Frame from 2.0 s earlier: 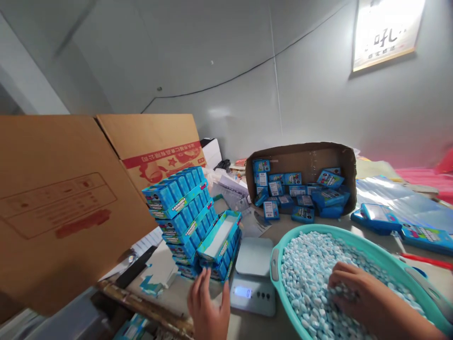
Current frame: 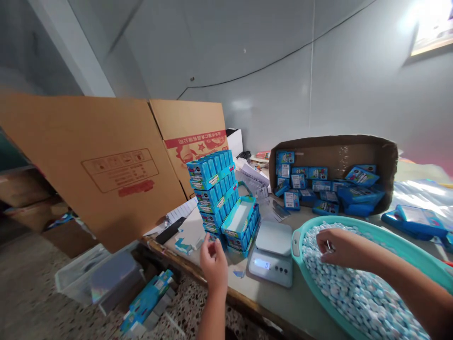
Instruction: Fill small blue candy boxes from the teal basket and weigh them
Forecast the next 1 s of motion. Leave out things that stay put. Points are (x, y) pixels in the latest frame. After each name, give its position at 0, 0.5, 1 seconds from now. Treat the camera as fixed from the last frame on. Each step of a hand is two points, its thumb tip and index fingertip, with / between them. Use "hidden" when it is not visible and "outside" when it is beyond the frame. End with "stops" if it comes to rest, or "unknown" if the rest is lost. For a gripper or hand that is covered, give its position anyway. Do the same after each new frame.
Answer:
left hand: (218, 240)/(210, 234) (196, 159)/(196, 160) (195, 189)/(190, 179)
right hand: (328, 256)/(326, 258) (317, 237)/(319, 244) (316, 234)/(322, 244)

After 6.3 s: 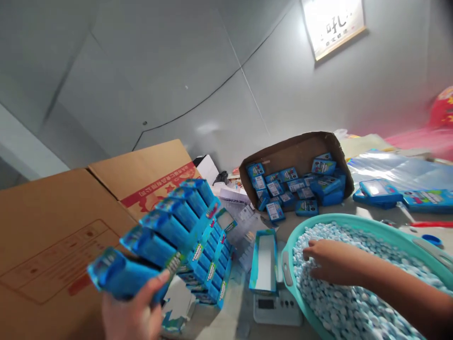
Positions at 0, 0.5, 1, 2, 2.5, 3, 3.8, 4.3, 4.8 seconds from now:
right hand: (318, 271)/(308, 265) (320, 273)/(309, 269) (318, 270)/(311, 269) (313, 268)/(309, 261) (313, 268)/(309, 262) (315, 273)/(309, 263) (331, 283)/(326, 281) (335, 263)/(334, 268) (333, 259)/(336, 265)

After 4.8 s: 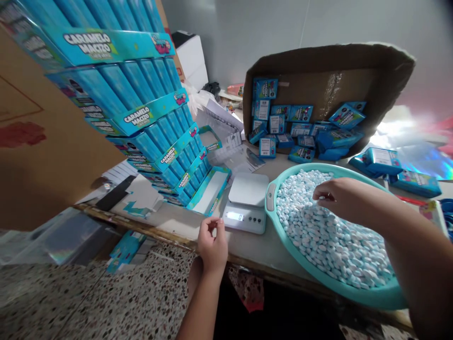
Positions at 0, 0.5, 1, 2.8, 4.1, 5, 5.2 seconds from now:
small blue candy box: hidden hidden hidden (364, 163) (305, 174) (313, 174) (326, 175)
handful of blue and white candies: hidden hidden hidden hidden hidden (338, 190) (366, 171)
left hand: (220, 219)/(218, 220) (228, 220)/(227, 218) (226, 222)/(228, 221) (311, 243)/(325, 238) (317, 184)/(308, 171) (334, 182)/(310, 149) (350, 179)/(337, 163)
right hand: (321, 201)/(319, 206) (296, 218)/(287, 193) (315, 219)/(305, 220) (398, 160)/(350, 148) (320, 221)/(311, 192) (328, 197)/(325, 190) (350, 170)/(352, 171)

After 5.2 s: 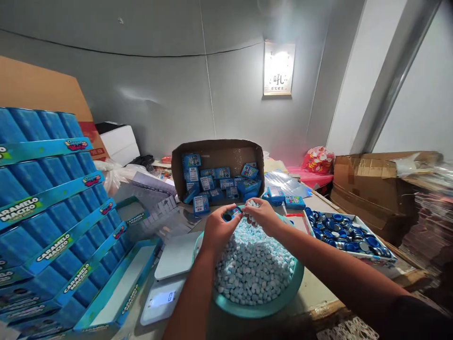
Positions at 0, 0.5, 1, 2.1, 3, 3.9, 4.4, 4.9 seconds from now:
small blue candy box: (231, 215) (229, 218) (225, 220) (224, 222) (224, 224) (243, 207) (242, 211) (241, 213)
handful of blue and white candies: (250, 206) (234, 194) (230, 197) (227, 203) (224, 211) (245, 193) stops
left hand: (243, 214)/(237, 205) (238, 218)/(235, 208) (234, 220)/(234, 216) (235, 225)/(231, 219) (234, 225)/(231, 221) (253, 210)/(251, 209) stops
right hand: (241, 208)/(245, 208) (229, 182)/(234, 184) (224, 187)/(229, 189) (214, 200)/(220, 202) (215, 200)/(222, 199) (243, 181)/(248, 184) (241, 181)/(246, 184) (241, 182)/(244, 184)

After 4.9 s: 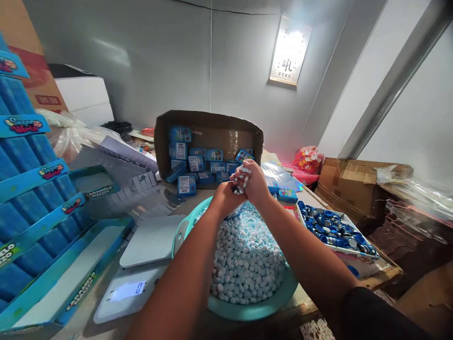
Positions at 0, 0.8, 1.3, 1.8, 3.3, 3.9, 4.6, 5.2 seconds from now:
left hand: (247, 196)/(246, 195) (244, 195)/(245, 190) (247, 194)/(248, 183) (242, 199)/(242, 187) (242, 200)/(238, 187) (241, 201)/(241, 190) (243, 201)/(241, 196) (243, 200)/(240, 189)
right hand: (243, 162)/(245, 166) (245, 155)/(237, 171) (241, 159)/(229, 166) (236, 163)/(227, 164) (232, 178)/(234, 187) (233, 184)/(236, 191) (230, 184)/(228, 180) (241, 164)/(232, 159)

